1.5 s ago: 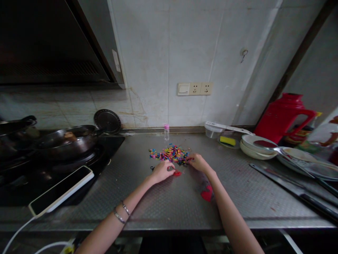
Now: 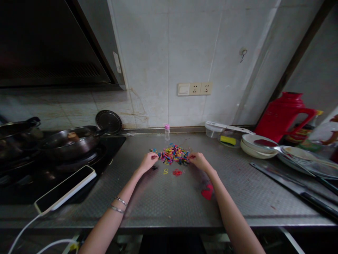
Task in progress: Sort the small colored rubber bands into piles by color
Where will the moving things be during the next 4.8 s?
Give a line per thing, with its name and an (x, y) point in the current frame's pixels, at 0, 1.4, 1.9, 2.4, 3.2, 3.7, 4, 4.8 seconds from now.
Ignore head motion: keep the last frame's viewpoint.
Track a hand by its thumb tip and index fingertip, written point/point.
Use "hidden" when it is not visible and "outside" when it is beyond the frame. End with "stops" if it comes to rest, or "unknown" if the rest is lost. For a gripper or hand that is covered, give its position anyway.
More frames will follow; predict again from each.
light pink rubber band: hidden hidden (186, 162) (184, 170) stops
left hand: (158, 157)/(159, 159) (151, 156)/(152, 157) stops
right hand: (191, 160)/(187, 160) (189, 163)/(187, 164) (188, 162)/(186, 164) (186, 161)/(185, 162) (194, 168)/(192, 169) (196, 164)/(193, 164) (197, 163)/(195, 164) (194, 164)/(194, 165)

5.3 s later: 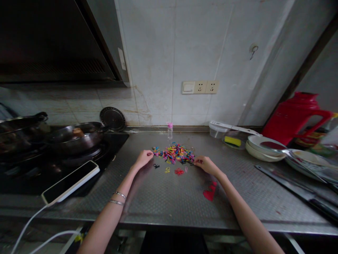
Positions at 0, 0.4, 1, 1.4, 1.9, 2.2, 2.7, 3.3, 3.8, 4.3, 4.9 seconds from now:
black rubber band: (193, 164) (191, 163) (184, 166) (162, 168) (159, 168) (159, 168) (159, 168) (159, 168) (159, 168) hidden hidden
blue rubber band: hidden hidden hidden hidden hidden hidden hidden (152, 152) (150, 147) (186, 165) (194, 172)
left hand: (153, 155)/(155, 156) (153, 155)/(155, 156) (153, 155)/(155, 156) (153, 155)/(155, 156) (153, 155)/(155, 157) (153, 156)/(154, 158) (151, 156)/(151, 155) (153, 154)/(153, 154) (150, 148)/(151, 148) (184, 164)/(186, 165) (187, 167)/(189, 167)
right hand: (195, 163)/(194, 164) (193, 163)/(192, 164) (185, 164)/(184, 166) (166, 166)/(164, 167) (165, 165)/(164, 165) (177, 159)/(174, 160) (194, 156)/(192, 157) (195, 157)/(193, 156) (196, 157)/(193, 156) stops

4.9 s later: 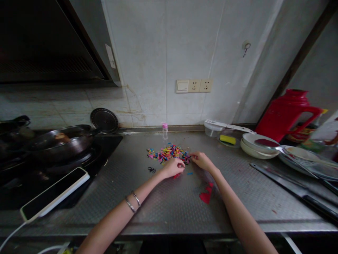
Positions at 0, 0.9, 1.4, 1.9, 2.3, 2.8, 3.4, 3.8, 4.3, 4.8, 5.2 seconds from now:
pink rubber band: hidden (189, 156) (184, 172) (183, 173) (183, 173) (183, 173) hidden hidden hidden hidden hidden
pink rubber band: hidden hidden hidden hidden hidden (158, 155) (183, 173) (182, 174) (182, 174) (182, 172) (183, 171)
left hand: (182, 169)/(184, 169) (155, 158)/(156, 159) (151, 156)/(153, 157) (150, 157)/(150, 157) (152, 157)/(152, 157) (158, 154)/(159, 156) (184, 170)/(184, 170) (175, 166)/(176, 167) (177, 172)/(177, 170) (172, 162)/(172, 163) (169, 159)/(169, 159)
right hand: (193, 158)/(189, 156) (192, 157)/(190, 157) (188, 171)/(186, 172) (190, 163)/(187, 164) (190, 163)/(187, 164) (191, 162)/(188, 163) (193, 160)/(189, 161) (191, 175)/(188, 172) (196, 170)/(194, 172) (185, 176)/(181, 171) (186, 175)/(184, 174)

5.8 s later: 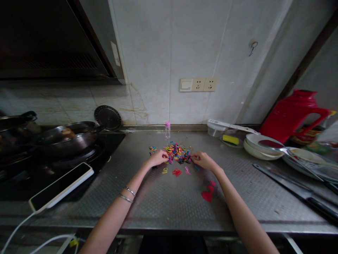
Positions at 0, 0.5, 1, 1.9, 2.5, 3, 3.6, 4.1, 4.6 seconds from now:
magenta rubber band: hidden hidden hidden (165, 157) (171, 161) (170, 157) (187, 172) stops
left hand: (168, 160)/(169, 160) (167, 160)/(168, 161) (166, 161)/(168, 162) (165, 157)/(166, 159) (170, 162)/(172, 162) (170, 157)/(172, 159) (185, 173)/(188, 174) (184, 170)/(189, 171) (167, 149)/(168, 148)
right hand: (195, 160)/(191, 157) (192, 160)/(190, 160) (193, 159)/(190, 157) (192, 157)/(190, 157) (190, 166)/(188, 168) (192, 159)/(189, 161) (193, 162)/(189, 161) (191, 163)/(190, 164) (189, 160)/(187, 161)

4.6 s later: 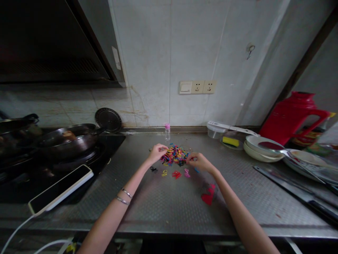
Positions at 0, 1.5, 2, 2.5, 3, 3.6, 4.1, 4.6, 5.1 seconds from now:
black rubber band: hidden (150, 154) (149, 155) (156, 168) (156, 170) hidden hidden hidden hidden
black rubber band: hidden hidden hidden hidden (187, 157) (179, 164) (176, 162) (165, 163) (157, 171)
left hand: (166, 151)/(168, 150) (149, 156)/(151, 154) (149, 155)/(150, 156) (155, 167)/(156, 168) (156, 159)/(157, 159) (155, 157)/(155, 157) stops
right hand: (189, 162)/(187, 163) (189, 157)/(187, 157) (190, 157)/(188, 158) (190, 158)/(188, 158) (189, 159)/(187, 158) (181, 165)/(180, 165) (178, 163)/(178, 163) (168, 163)/(167, 164) (167, 164)/(166, 164)

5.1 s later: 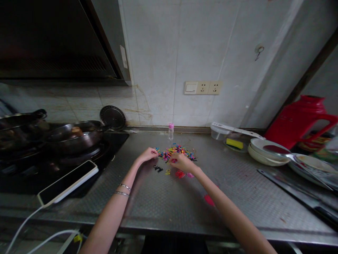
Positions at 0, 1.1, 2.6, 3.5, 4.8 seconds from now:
left hand: (158, 156)/(159, 157) (169, 159)/(170, 160) (156, 154)/(156, 155) (172, 158)/(173, 160) (173, 154)/(174, 154)
right hand: (171, 163)/(169, 163) (186, 164)/(184, 164) (195, 159)/(193, 159) (197, 159)/(194, 158) (194, 161)/(192, 162)

